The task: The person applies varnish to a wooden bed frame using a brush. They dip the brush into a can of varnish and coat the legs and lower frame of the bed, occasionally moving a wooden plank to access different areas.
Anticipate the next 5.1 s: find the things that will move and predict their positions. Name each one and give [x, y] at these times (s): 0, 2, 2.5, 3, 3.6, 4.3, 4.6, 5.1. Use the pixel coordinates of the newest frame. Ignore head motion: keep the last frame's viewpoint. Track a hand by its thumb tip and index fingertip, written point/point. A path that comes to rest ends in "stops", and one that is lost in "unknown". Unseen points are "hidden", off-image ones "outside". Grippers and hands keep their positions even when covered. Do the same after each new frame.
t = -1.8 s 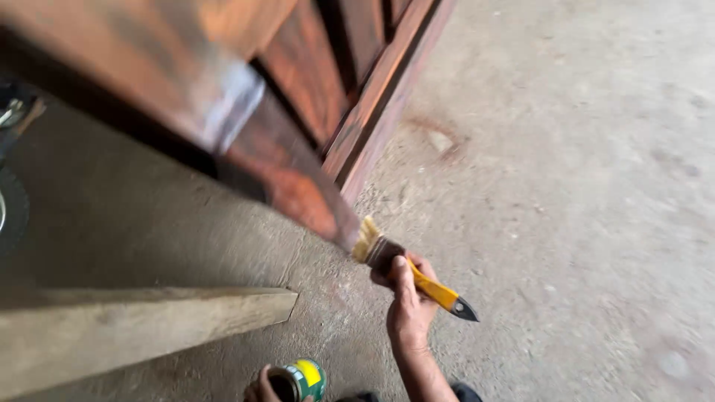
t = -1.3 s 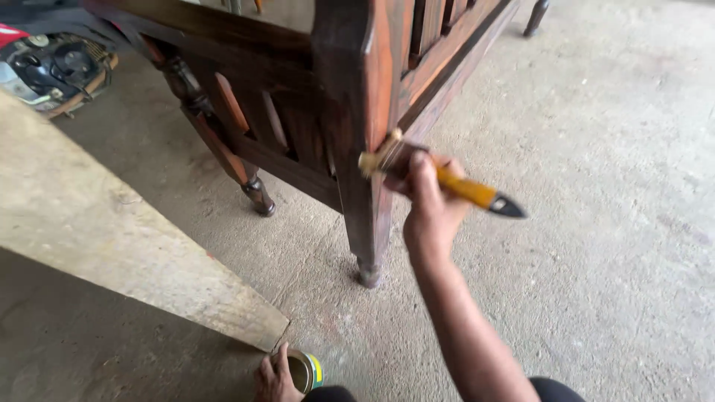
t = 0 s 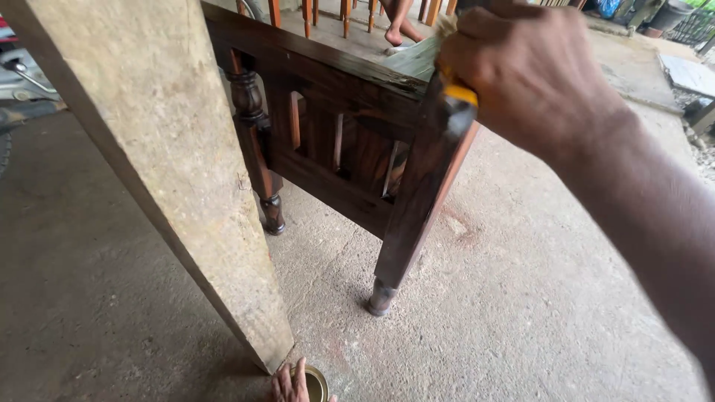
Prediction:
yellow-handled paintbrush: [456, 84] hidden [496, 17] [520, 10] [435, 185] [381, 266] [414, 236] [384, 293]
green and yellow varnish can: [311, 386] hidden hidden [317, 364] [329, 371] [318, 368] stops
right hand: [449, 69]/[462, 57] outside [477, 40]/[493, 26] [492, 59]/[503, 47] [432, 179]/[427, 175] [394, 253]/[390, 242] [407, 225]/[412, 222] [388, 286]/[386, 272]

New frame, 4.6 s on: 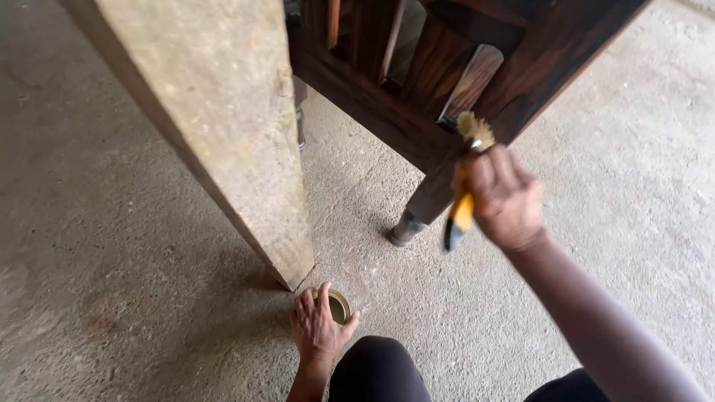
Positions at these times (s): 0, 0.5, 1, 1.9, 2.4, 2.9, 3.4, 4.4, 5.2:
yellow-handled paintbrush: [466, 188] [410, 242] [415, 258] [430, 250] [428, 251] [429, 251] [442, 247] [429, 254] [469, 239]
left hand: [356, 314]/[324, 280] [353, 312]/[323, 280] [357, 311]/[328, 279] [346, 308]/[323, 277] [345, 308]/[322, 278] [346, 307]/[323, 278] [346, 309]/[324, 278] [341, 311]/[320, 280] [352, 310]/[326, 280]
right hand: [459, 174]/[468, 171] [415, 235]/[415, 220] [417, 245]/[421, 238] [426, 239]/[425, 240] [421, 238]/[421, 242] [424, 238]/[424, 242] [439, 233]/[433, 234] [424, 239]/[422, 241] [463, 218]/[458, 218]

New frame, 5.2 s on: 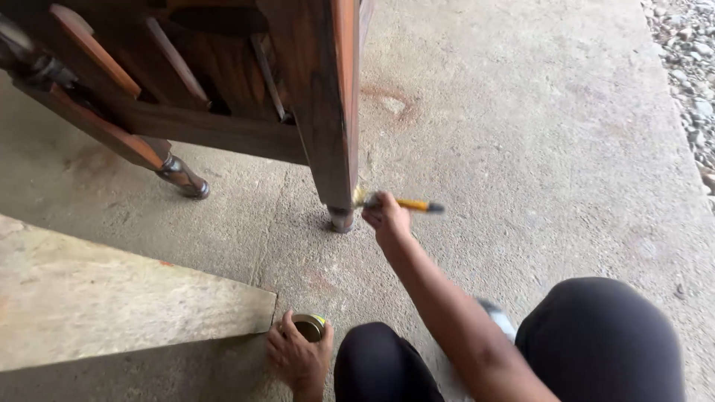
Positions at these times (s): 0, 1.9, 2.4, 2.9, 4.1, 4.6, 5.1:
yellow-handled paintbrush: [397, 202] [389, 107] [390, 109] [397, 59] [410, 198] [386, 276] [394, 289]
green and yellow varnish can: [307, 329] hidden hidden [363, 324] [357, 294] [385, 286] [387, 283]
right hand: [381, 186]/[378, 188] [379, 103]/[377, 103] [378, 105]/[378, 105] [381, 70]/[379, 68] [400, 201]/[396, 204] [388, 287]/[369, 276] [397, 288]/[392, 288]

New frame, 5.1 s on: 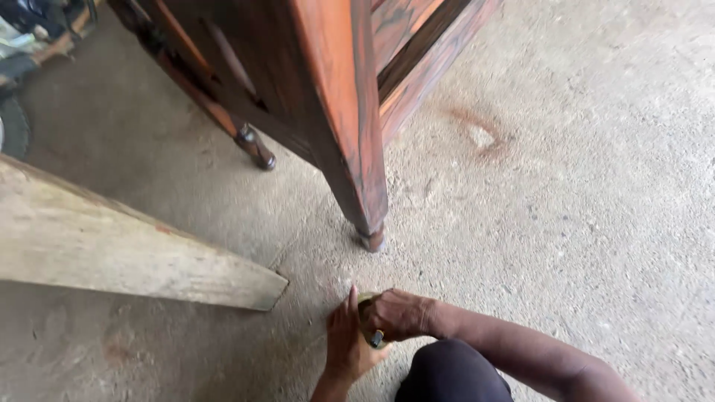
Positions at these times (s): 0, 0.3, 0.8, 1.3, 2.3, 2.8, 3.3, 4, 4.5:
yellow-handled paintbrush: [375, 331] [390, 303] [459, 292] [446, 185] [421, 222] [419, 232] [409, 264] [381, 311] [380, 315]
green and yellow varnish can: [370, 320] [377, 320] [385, 319] [369, 313] [369, 313] [369, 313] [369, 313] [368, 313] [375, 313]
left hand: [390, 346]/[350, 286] [392, 345]/[355, 286] [398, 342]/[357, 285] [356, 334]/[340, 286] [223, 357]/[196, 324] [214, 369]/[188, 341] [313, 385]/[296, 312] [377, 347]/[347, 285] [384, 346]/[361, 285]
right hand: [378, 331]/[374, 328] [380, 311]/[386, 305] [445, 290]/[445, 296] [435, 181]/[436, 184] [412, 203]/[419, 208] [407, 215]/[415, 219] [392, 266]/[395, 262] [368, 325]/[365, 311] [372, 325]/[365, 308]

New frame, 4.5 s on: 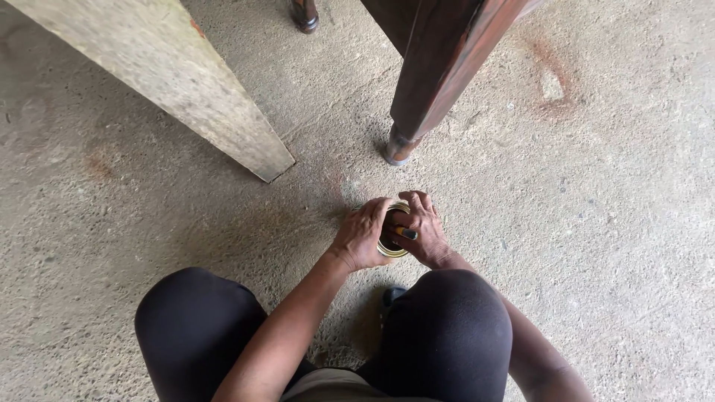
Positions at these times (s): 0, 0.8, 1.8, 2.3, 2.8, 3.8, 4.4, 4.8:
yellow-handled paintbrush: [401, 232] [412, 239] [484, 204] [572, 76] [517, 130] [461, 162] [448, 182] [447, 177]
green and yellow varnish can: [393, 230] [396, 229] hidden hidden [320, 211] [309, 214] stops
right hand: [390, 240]/[389, 222] [406, 250]/[398, 235] [469, 203]/[471, 207] [572, 68]/[562, 73] [511, 104]/[514, 116] [452, 143]/[467, 135] [439, 166]/[450, 157] [437, 162]/[450, 154]

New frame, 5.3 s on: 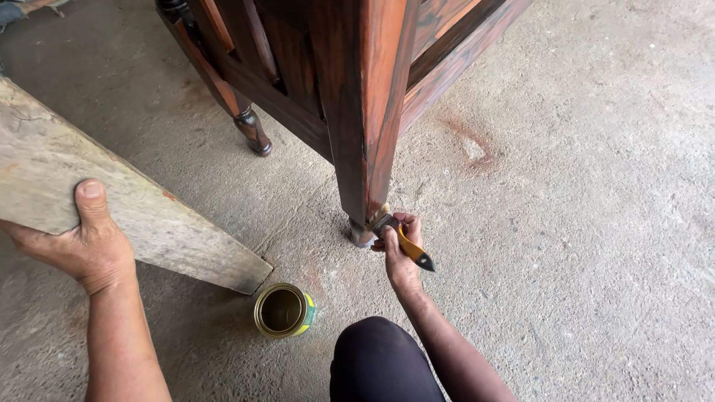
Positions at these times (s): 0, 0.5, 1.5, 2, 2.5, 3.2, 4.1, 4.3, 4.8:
yellow-handled paintbrush: [401, 238] [428, 201] [422, 199] [405, 169] [323, 216] [328, 226] [328, 248] [324, 245] [338, 248]
left hand: [95, 202]/[19, 189] [90, 199]/outside [98, 174]/[26, 170] [101, 168]/[7, 168] [98, 189]/[1, 186] [87, 195]/outside [76, 179]/outside [85, 174]/[13, 175] [100, 178]/[3, 177]
right hand: [388, 227]/[395, 218] [411, 178]/[416, 158] [411, 185]/[415, 168] [363, 146]/[385, 120] [329, 197]/[318, 181] [343, 224]/[345, 211] [326, 236]/[326, 228] [327, 236]/[328, 222] [342, 234]/[341, 212]

